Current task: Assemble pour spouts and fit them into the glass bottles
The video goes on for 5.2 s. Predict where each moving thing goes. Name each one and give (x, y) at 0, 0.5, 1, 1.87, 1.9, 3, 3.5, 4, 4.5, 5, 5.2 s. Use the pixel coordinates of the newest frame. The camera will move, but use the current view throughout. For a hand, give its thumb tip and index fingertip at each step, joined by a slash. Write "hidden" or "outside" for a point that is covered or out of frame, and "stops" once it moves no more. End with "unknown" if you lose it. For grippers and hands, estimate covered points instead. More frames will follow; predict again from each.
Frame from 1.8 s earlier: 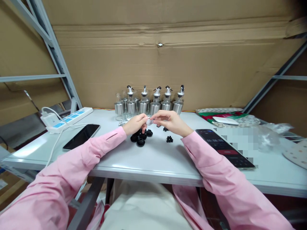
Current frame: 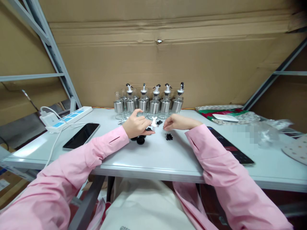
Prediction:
small black spout plug: hidden hidden (164, 130) (157, 127) (157, 127) (157, 119) (157, 119) (156, 118) hidden hidden hidden
right hand: (165, 131)/(165, 131) (166, 134)/(164, 134) (168, 131)/(165, 130) (157, 130)/(156, 130) (157, 130)/(156, 130) (157, 120)/(155, 120) (157, 118)/(159, 120) (155, 115)/(155, 119) (154, 115)/(153, 120) stops

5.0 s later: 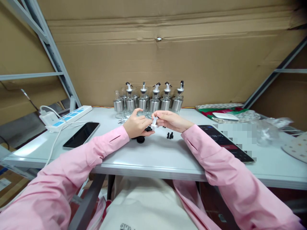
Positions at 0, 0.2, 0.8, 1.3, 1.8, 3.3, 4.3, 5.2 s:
silver pour spout body: (154, 122) (153, 122) (158, 113) (159, 110) (158, 112) (153, 119) (151, 114) hidden
round black stopper: (149, 129) (149, 129) (149, 130) (151, 116) (155, 115) (151, 124) (150, 117) (149, 120)
left hand: (154, 130)/(150, 124) (154, 130)/(149, 123) (148, 130)/(148, 127) (147, 119)/(149, 120) (150, 122)/(153, 122) (145, 126)/(154, 120) (150, 119)/(148, 114) (147, 124)/(144, 126)
right hand: (156, 114)/(154, 119) (154, 116)/(153, 120) (157, 108)/(160, 111) (160, 109)/(160, 108) (159, 111)/(158, 110) (153, 120)/(153, 119) (153, 121)/(153, 116) (153, 125)/(152, 119)

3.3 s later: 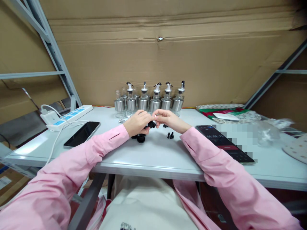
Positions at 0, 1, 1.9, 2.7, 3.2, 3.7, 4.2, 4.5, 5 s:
silver pour spout body: (153, 119) (151, 114) hidden hidden hidden (150, 124) (150, 112) (150, 113) (150, 116)
round black stopper: (152, 124) (150, 117) (149, 120) (147, 121) (149, 120) (149, 120) (150, 117) (150, 120) (149, 122)
left hand: (145, 126)/(155, 120) (150, 119)/(149, 114) (147, 124)/(144, 126) (146, 125)/(142, 126) (147, 124)/(144, 127) (147, 125)/(142, 126) (149, 122)/(149, 114) (151, 122)/(153, 116) (147, 122)/(151, 120)
right hand: (153, 120)/(154, 118) (154, 120)/(153, 116) (153, 125)/(152, 119) (152, 126)/(146, 119) (151, 126)/(148, 120) (151, 125)/(149, 120) (153, 120)/(153, 114) (155, 121)/(150, 117) (164, 118)/(163, 120)

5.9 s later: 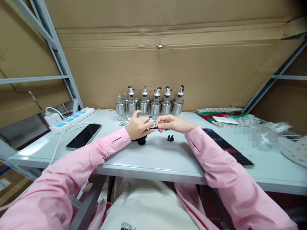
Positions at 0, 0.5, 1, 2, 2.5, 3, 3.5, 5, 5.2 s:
silver pour spout body: (151, 121) (149, 121) (149, 127) (150, 127) (150, 127) (149, 126) (149, 122) (159, 115) (162, 117)
round black stopper: hidden hidden (146, 130) (145, 130) (146, 131) (145, 130) (147, 126) (159, 120) (160, 122)
black flip lever cap: (154, 128) (153, 123) (155, 123) (154, 124) (155, 125) (154, 122) (153, 117) (160, 111) (164, 112)
left hand: (154, 129)/(150, 126) (151, 125)/(150, 125) (152, 130)/(150, 127) (150, 129)/(153, 121) (156, 136)/(154, 122) (156, 133)/(153, 118) (155, 128)/(152, 113) (126, 105)/(117, 95) (124, 110)/(117, 104)
right hand: (157, 126)/(157, 127) (153, 124)/(153, 123) (155, 119)/(155, 119) (155, 126)/(155, 122) (156, 126)/(158, 122) (155, 122)/(151, 120) (153, 116)/(149, 120) (160, 108)/(158, 114) (163, 105)/(165, 117)

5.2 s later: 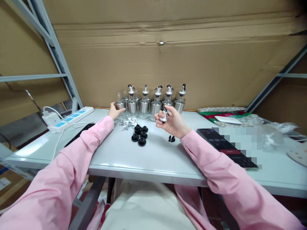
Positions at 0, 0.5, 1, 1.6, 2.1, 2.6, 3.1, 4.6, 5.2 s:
silver pour spout body: (163, 118) (171, 116) (167, 110) (166, 108) (164, 113) (166, 118) (165, 111) (120, 91) (120, 91)
round black stopper: (162, 122) (171, 121) (165, 114) (164, 112) (162, 117) (165, 122) (164, 119) (120, 95) (120, 95)
black flip lever cap: (166, 112) (171, 110) hidden hidden hidden hidden (166, 100) (119, 86) (119, 86)
glass bottle with steel sleeve: (120, 107) (131, 100) (158, 132) (158, 134) (158, 135) (160, 138) (159, 135) (121, 107) (121, 107)
left hand: (124, 109)/(117, 103) (136, 102)/(125, 97) (163, 141)/(156, 123) (164, 145)/(158, 127) (165, 146)/(158, 128) (165, 149)/(161, 130) (162, 144)/(157, 122) (132, 118)/(140, 117) (133, 124)/(138, 125)
right hand: (164, 105)/(167, 117) (168, 103)/(174, 115) (168, 100)/(169, 108) (163, 69)/(161, 79) (144, 90)/(150, 96) (146, 93)/(152, 103) (184, 86)/(161, 98) (167, 105)/(167, 103) (166, 105)/(167, 103)

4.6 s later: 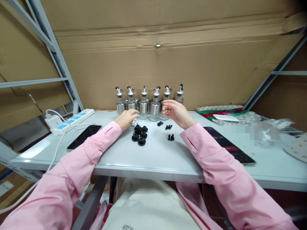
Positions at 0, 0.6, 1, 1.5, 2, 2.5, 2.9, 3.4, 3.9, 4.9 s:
silver pour spout body: hidden hidden (140, 117) (148, 123) (150, 122) (151, 126) stops
small black spout plug: hidden hidden hidden hidden hidden hidden hidden (163, 134) (155, 129) (155, 123)
left hand: (132, 118)/(140, 118) (134, 124)/(138, 125) (136, 118)/(139, 118) (145, 122)/(149, 124) (147, 125)/(147, 124) (146, 127)/(145, 128) stops
right hand: (165, 105)/(165, 103) (164, 105)/(165, 103) (162, 107)/(162, 105) (152, 120)/(149, 119) (152, 118)/(153, 120) (158, 123)/(160, 124) (170, 134)/(168, 133) (164, 134)/(162, 135) (155, 129)/(157, 132) (153, 121)/(155, 123)

